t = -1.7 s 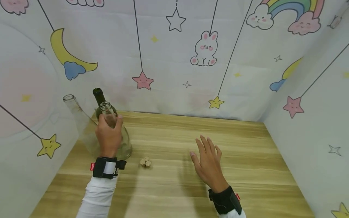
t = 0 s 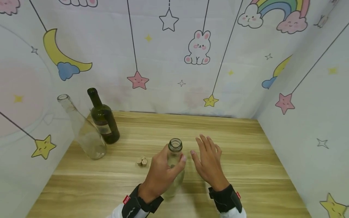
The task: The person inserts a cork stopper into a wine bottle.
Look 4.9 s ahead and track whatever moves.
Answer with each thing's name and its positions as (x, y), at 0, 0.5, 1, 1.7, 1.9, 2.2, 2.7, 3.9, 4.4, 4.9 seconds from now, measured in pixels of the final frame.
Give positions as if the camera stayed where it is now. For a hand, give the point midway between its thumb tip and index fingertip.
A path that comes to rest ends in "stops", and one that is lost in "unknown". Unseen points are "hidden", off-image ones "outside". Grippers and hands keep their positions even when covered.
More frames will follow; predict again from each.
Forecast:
cork stopper: (144, 162) (144, 162) (144, 162) hidden hidden hidden (176, 136) (182, 146) (181, 147) (180, 149)
left hand: (180, 152) (184, 157) (184, 157) (152, 145) (150, 145) (150, 146) (150, 143) (166, 150) (181, 161) (180, 171)
right hand: (191, 143) (182, 143) (162, 145) (146, 157) (146, 158) (148, 159) (176, 137) (178, 148) (170, 148) (174, 154)

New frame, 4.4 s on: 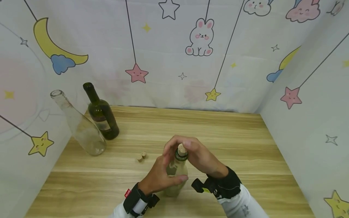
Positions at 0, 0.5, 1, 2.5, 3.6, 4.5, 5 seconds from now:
clear glass bottle with label: (177, 173) (176, 174) (176, 174) (251, 126) (280, 128) (279, 133) (279, 133)
cork stopper: (182, 149) (182, 151) (181, 150) (280, 96) (312, 102) (314, 106) (314, 106)
left hand: (182, 159) (182, 170) (179, 172) (170, 149) (170, 147) (142, 138) (79, 130)
right hand: (171, 148) (175, 155) (174, 154) (252, 103) (286, 104) (292, 120) (271, 145)

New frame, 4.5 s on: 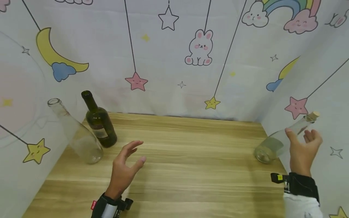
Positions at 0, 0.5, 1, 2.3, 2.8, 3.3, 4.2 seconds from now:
tall clear glass bottle: (79, 136) (79, 136) (79, 136) (90, 145) (138, 152) (163, 166) (179, 183)
left hand: (140, 148) (76, 140) (71, 125) (96, 133) (144, 146) (171, 160) (186, 178)
right hand: (293, 129) (272, 155) (238, 157) (232, 159) (230, 160) (226, 161) (217, 163)

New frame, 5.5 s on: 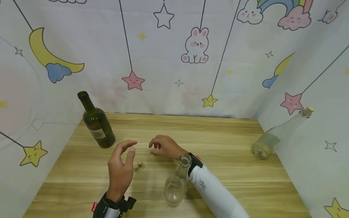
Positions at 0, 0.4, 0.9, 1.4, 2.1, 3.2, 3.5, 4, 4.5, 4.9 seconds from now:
cork stopper: (140, 163) (140, 163) (140, 161) (158, 155) (188, 137) (186, 156) (188, 157) hidden hidden hidden
left hand: (133, 144) (129, 143) (128, 143) (132, 145) (135, 145) (140, 148) (148, 149) (177, 168) (185, 177) (184, 176)
right hand: (148, 149) (137, 159) (138, 159) (155, 153) (184, 136) (183, 155) (183, 146) (168, 157) unknown

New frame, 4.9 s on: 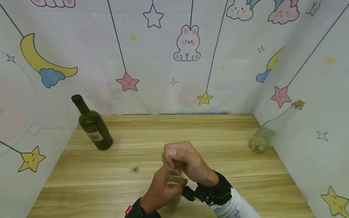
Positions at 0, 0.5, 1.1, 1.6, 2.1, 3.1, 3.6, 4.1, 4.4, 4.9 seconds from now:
tall clear glass bottle: (174, 181) (175, 181) (176, 180) (176, 179) (210, 169) (288, 143) (289, 143) (288, 139) stops
cork stopper: hidden hidden (179, 156) (180, 156) (231, 141) (326, 116) (327, 116) stops
left hand: (180, 173) (180, 172) (181, 176) (180, 176) (178, 163) (148, 152) (150, 153) (141, 149) (118, 139) (86, 117)
right hand: (169, 159) (169, 158) (165, 166) (163, 168) (206, 150) (296, 119) (295, 118) (336, 117) (306, 129) (245, 135)

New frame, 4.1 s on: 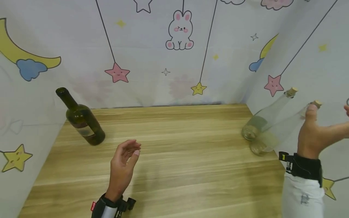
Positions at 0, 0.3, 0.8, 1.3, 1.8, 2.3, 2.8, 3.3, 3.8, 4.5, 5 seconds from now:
dark green wine bottle: (83, 121) (83, 121) (83, 121) (82, 118) (84, 122) (97, 124) (137, 144) (169, 168) (169, 170) (171, 175) (170, 175)
left hand: (134, 144) (110, 134) (72, 113) (77, 107) (80, 110) (98, 115) (139, 134) (173, 161) (175, 164) (176, 169) (173, 170)
right hand: (326, 106) (299, 119) (240, 126) (238, 129) (235, 131) (232, 135) (224, 137) (210, 138) (205, 141) (202, 142) (163, 144)

